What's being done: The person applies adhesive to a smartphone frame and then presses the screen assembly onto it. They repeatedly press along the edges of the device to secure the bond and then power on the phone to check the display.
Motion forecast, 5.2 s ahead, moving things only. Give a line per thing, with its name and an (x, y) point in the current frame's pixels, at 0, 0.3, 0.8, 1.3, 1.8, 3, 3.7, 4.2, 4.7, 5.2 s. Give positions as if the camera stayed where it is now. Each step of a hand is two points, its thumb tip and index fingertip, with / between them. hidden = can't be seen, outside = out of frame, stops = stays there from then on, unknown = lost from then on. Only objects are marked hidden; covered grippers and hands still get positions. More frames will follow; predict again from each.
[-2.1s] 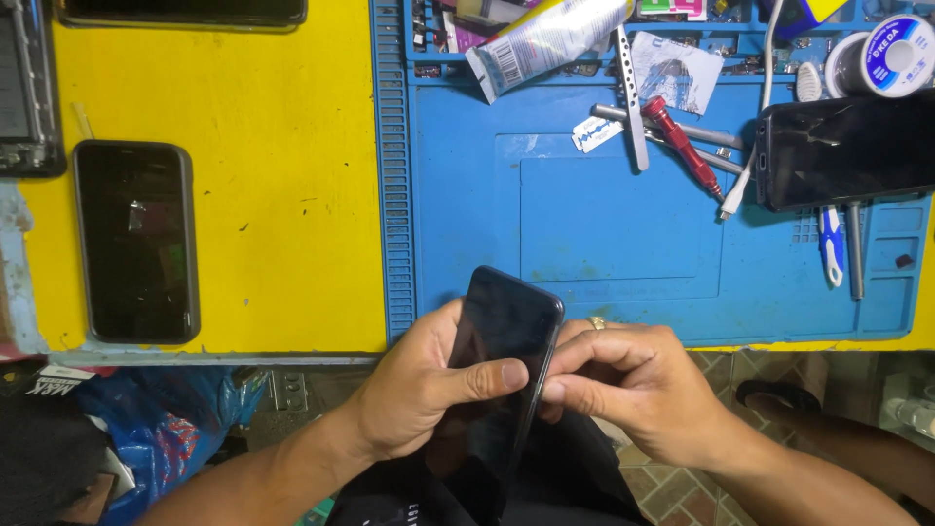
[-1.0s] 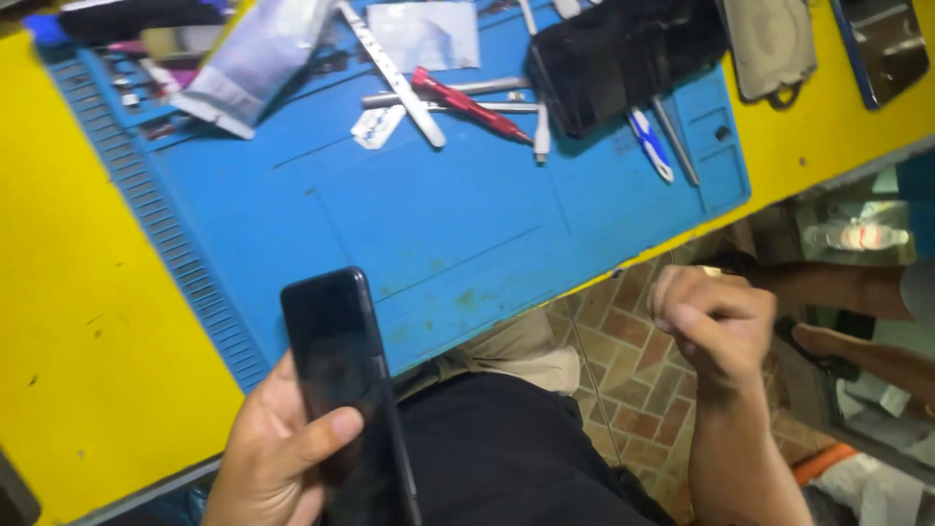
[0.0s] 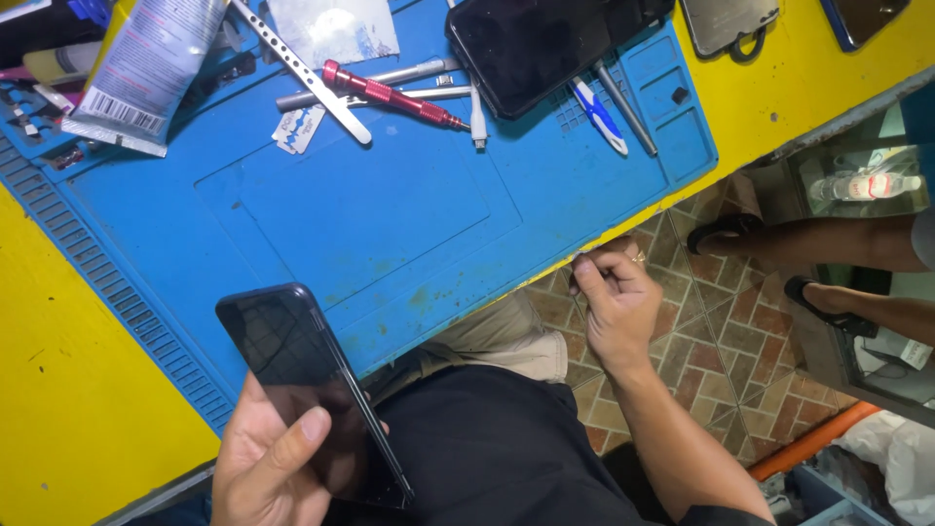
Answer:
dark blue smartphone: (314, 397) (311, 401) (334, 404) (325, 394) (302, 405) (298, 420) (296, 436) (299, 424) (223, 343) (260, 416)
small clear tape strip: (579, 259) (581, 258) (534, 324) (461, 424) (372, 457) (346, 483) hidden hidden hidden hidden
left hand: (321, 414)/(311, 323) (318, 420)/(312, 362) (359, 422)/(338, 343) (351, 440)/(331, 336) (323, 469)/(308, 364) (272, 416)/(311, 368) (279, 398)/(324, 379) (153, 398)/(243, 401) (66, 401)/(211, 286) (139, 408)/(274, 347)
right hand: (579, 260)/(576, 268) (583, 279)/(579, 279) (579, 269)/(571, 262) (466, 420)/(474, 425) (377, 455)/(393, 453) (352, 480)/(363, 472) (299, 487)/(324, 435) (340, 381)/(327, 333) (303, 417)/(316, 314) (340, 478)/(239, 425)

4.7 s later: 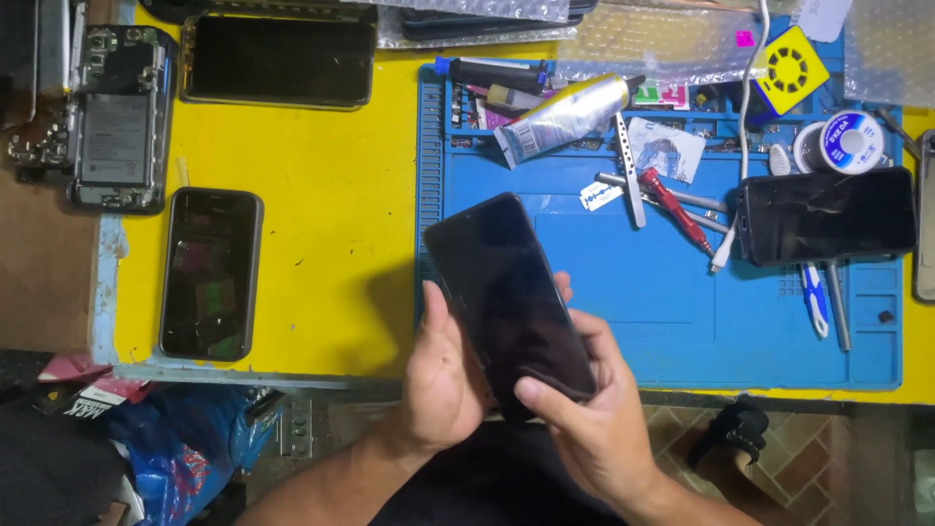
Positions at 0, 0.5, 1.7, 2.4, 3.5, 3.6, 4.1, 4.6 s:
dark blue smartphone: (510, 304) (523, 366) (508, 374) (512, 362) (564, 393) (564, 396) (550, 388) (549, 388)
small clear tape strip: hidden hidden (727, 392) (731, 395) hidden hidden (572, 452) (569, 450)
left hand: (427, 284)/(540, 264) (458, 314)/(550, 326) (517, 376)/(503, 384) (525, 370)/(518, 357) (588, 423)/(583, 349) (586, 429)/(581, 356) (566, 432)/(558, 360) (568, 436)/(554, 357)
right hand: (524, 387)/(553, 320) (528, 450)/(494, 365) (722, 391)/(724, 364) (726, 400)/(718, 404) (646, 462)/(642, 470) (628, 467)/(627, 476) (579, 452)/(583, 459) (574, 452)/(584, 458)

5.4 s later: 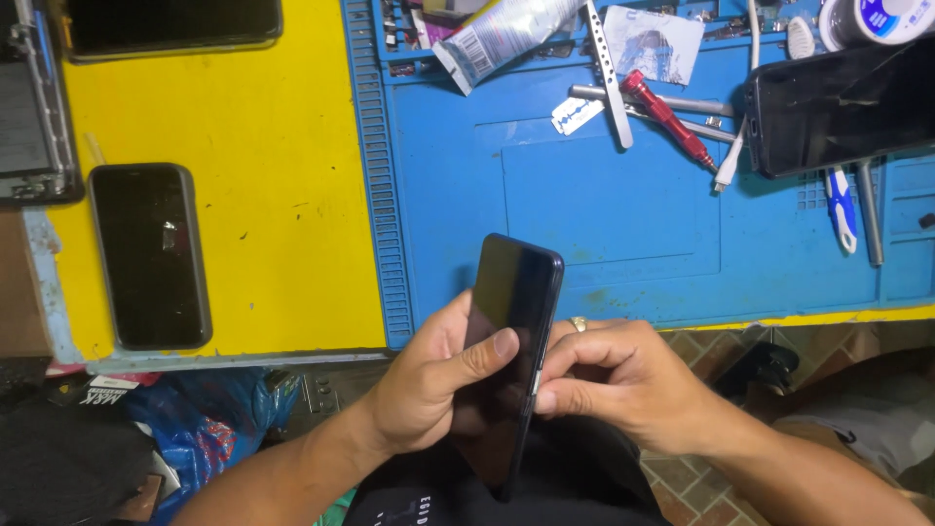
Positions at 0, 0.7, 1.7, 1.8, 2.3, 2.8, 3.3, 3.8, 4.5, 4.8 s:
dark blue smartphone: (507, 362) (493, 365) (479, 326) (474, 326) (458, 336) (472, 327) (464, 354) (470, 356) (507, 361) (507, 358)
small clear tape strip: hidden hidden hidden hidden (732, 326) (731, 325) (735, 326) (732, 328) (613, 397) (543, 455)
left hand: (513, 339)/(530, 314) (485, 365)/(513, 306) (483, 363)/(488, 322) (477, 367)/(489, 334) (452, 367)/(473, 365) (475, 370)/(482, 347) (468, 393)/(477, 376) (494, 407)/(485, 369) (524, 432)/(521, 375) (521, 439)/(518, 370)
right hand: (535, 402)/(536, 401) outside (635, 375)/(612, 394) (629, 397)/(610, 402) (720, 340)/(756, 302) (727, 319)/(735, 301) (735, 327)/(728, 332) (722, 344)/(717, 344) (631, 392)/(638, 416) (550, 453)/(558, 463)

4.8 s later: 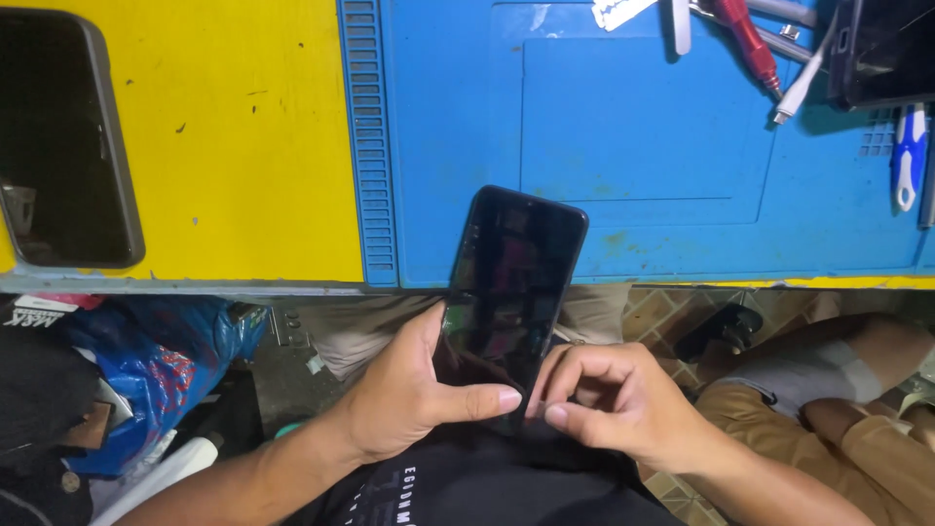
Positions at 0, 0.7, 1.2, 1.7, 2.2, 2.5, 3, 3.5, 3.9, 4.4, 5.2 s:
dark blue smartphone: (507, 302) (506, 300) (508, 299) (509, 307) (484, 311) (469, 309) (535, 346) (496, 367) (482, 359) (473, 364) (491, 373)
small clear tape strip: hidden hidden hidden hidden hidden hidden hidden hidden hidden (738, 285) (759, 291)
left hand: (519, 395)/(516, 316) (512, 421)/(509, 321) (516, 413)/(510, 317) (506, 347)/(515, 318) (462, 344)/(497, 347) (443, 335)/(486, 323) (493, 380)/(496, 337) (485, 332)/(486, 331) (482, 314)/(464, 330) (477, 315)/(459, 340) (496, 333)/(481, 348)
right hand: (546, 410)/(553, 420) (529, 419)/(546, 425) (531, 419)/(547, 426) (530, 420)/(537, 423) (479, 405)/(499, 383) (461, 426)/(481, 373) (549, 378)/(564, 336) (689, 367)/(648, 368) (678, 287)/(765, 253) (727, 296)/(761, 252) (757, 308)/(752, 308)

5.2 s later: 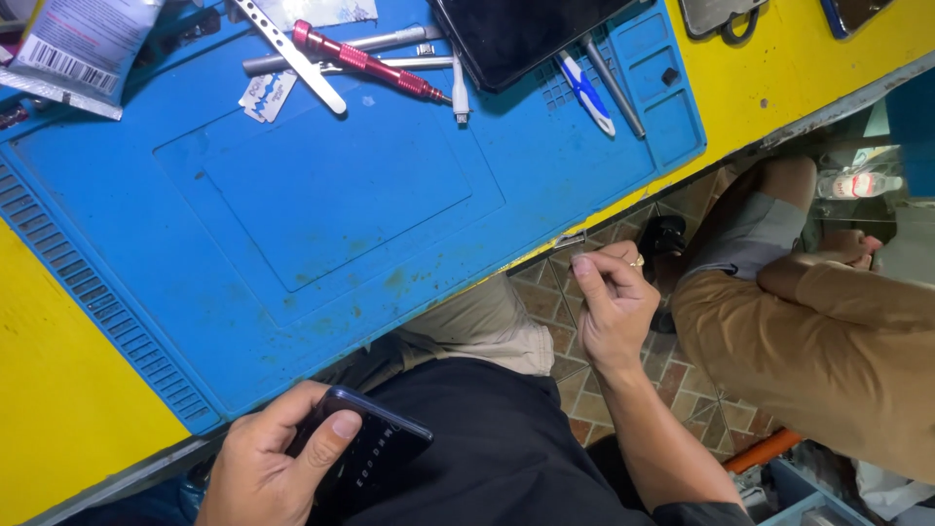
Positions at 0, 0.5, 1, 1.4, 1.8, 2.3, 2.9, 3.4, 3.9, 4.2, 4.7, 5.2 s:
dark blue smartphone: (365, 446) (372, 458) (377, 476) (374, 494) (377, 492) (367, 496) (339, 508) outside (283, 490) (302, 451) (290, 441) (299, 432)
small clear tape strip: (573, 244) (569, 246) (482, 399) (411, 478) (404, 479) (405, 477) (342, 460) hidden hidden hidden hidden hidden
left hand: (351, 408)/(352, 426) (372, 420)/(372, 436) (381, 452)/(373, 461) (380, 488)/(370, 476) (388, 491)/(376, 475) (381, 479)/(330, 496) (318, 482)/(309, 495) (297, 416)/(309, 502) (253, 450)/(299, 423) (280, 436)/(296, 405) (260, 413)/(275, 378) (286, 409)/(296, 385)
right hand: (578, 259)/(575, 261) (571, 257)/(563, 263) (483, 391)/(491, 399) (414, 480)/(428, 479) (409, 483)/(419, 483) (406, 479)/(415, 476) (341, 467)/(329, 411) (314, 429)/(309, 407) (511, 349)/(531, 352) (580, 260)/(598, 241) (570, 239)/(573, 221) (583, 251)/(580, 254)

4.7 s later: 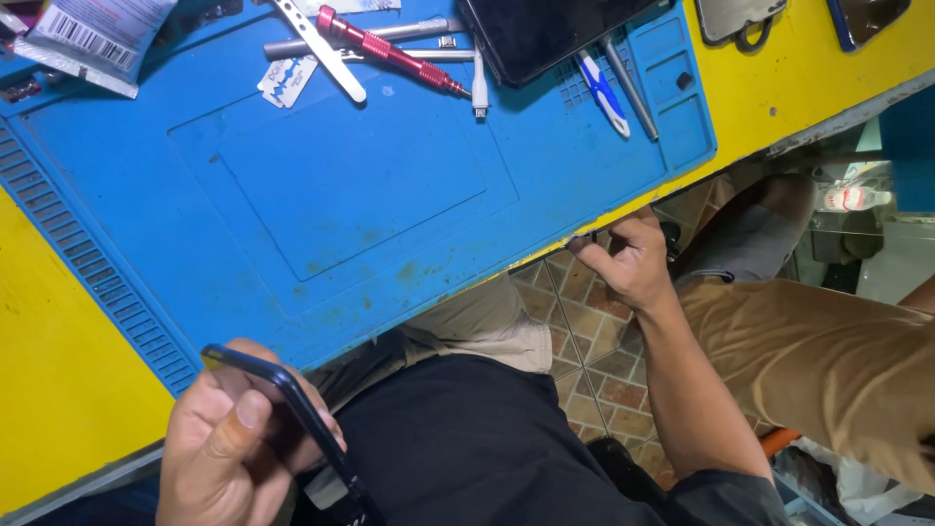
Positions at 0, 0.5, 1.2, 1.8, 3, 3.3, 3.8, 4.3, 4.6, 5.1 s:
dark blue smartphone: (289, 431) (299, 422) (341, 437) (334, 435) (313, 436) (326, 428) (262, 477) (169, 463) (114, 286) (133, 236)
small clear tape strip: (576, 243) (581, 242) (515, 318) (414, 435) (396, 423) (383, 426) (253, 470) hidden hidden hidden
left hand: (260, 401)/(275, 367) (287, 398)/(296, 374) (357, 390)/(360, 362) (376, 419)/(362, 394) (369, 435)/(340, 410) (371, 431)/(341, 402) (248, 459)/(307, 407) (131, 415)/(231, 375) outside outside/(29, 144)
right hand: (574, 237)/(577, 219) (587, 249)/(583, 253) (580, 255)/(572, 260) (423, 436)/(432, 438) (401, 426)/(402, 418) (382, 427)/(380, 416) (266, 469)/(277, 458) (250, 355)/(296, 395) (314, 231)/(242, 293) (245, 269)/(233, 241)

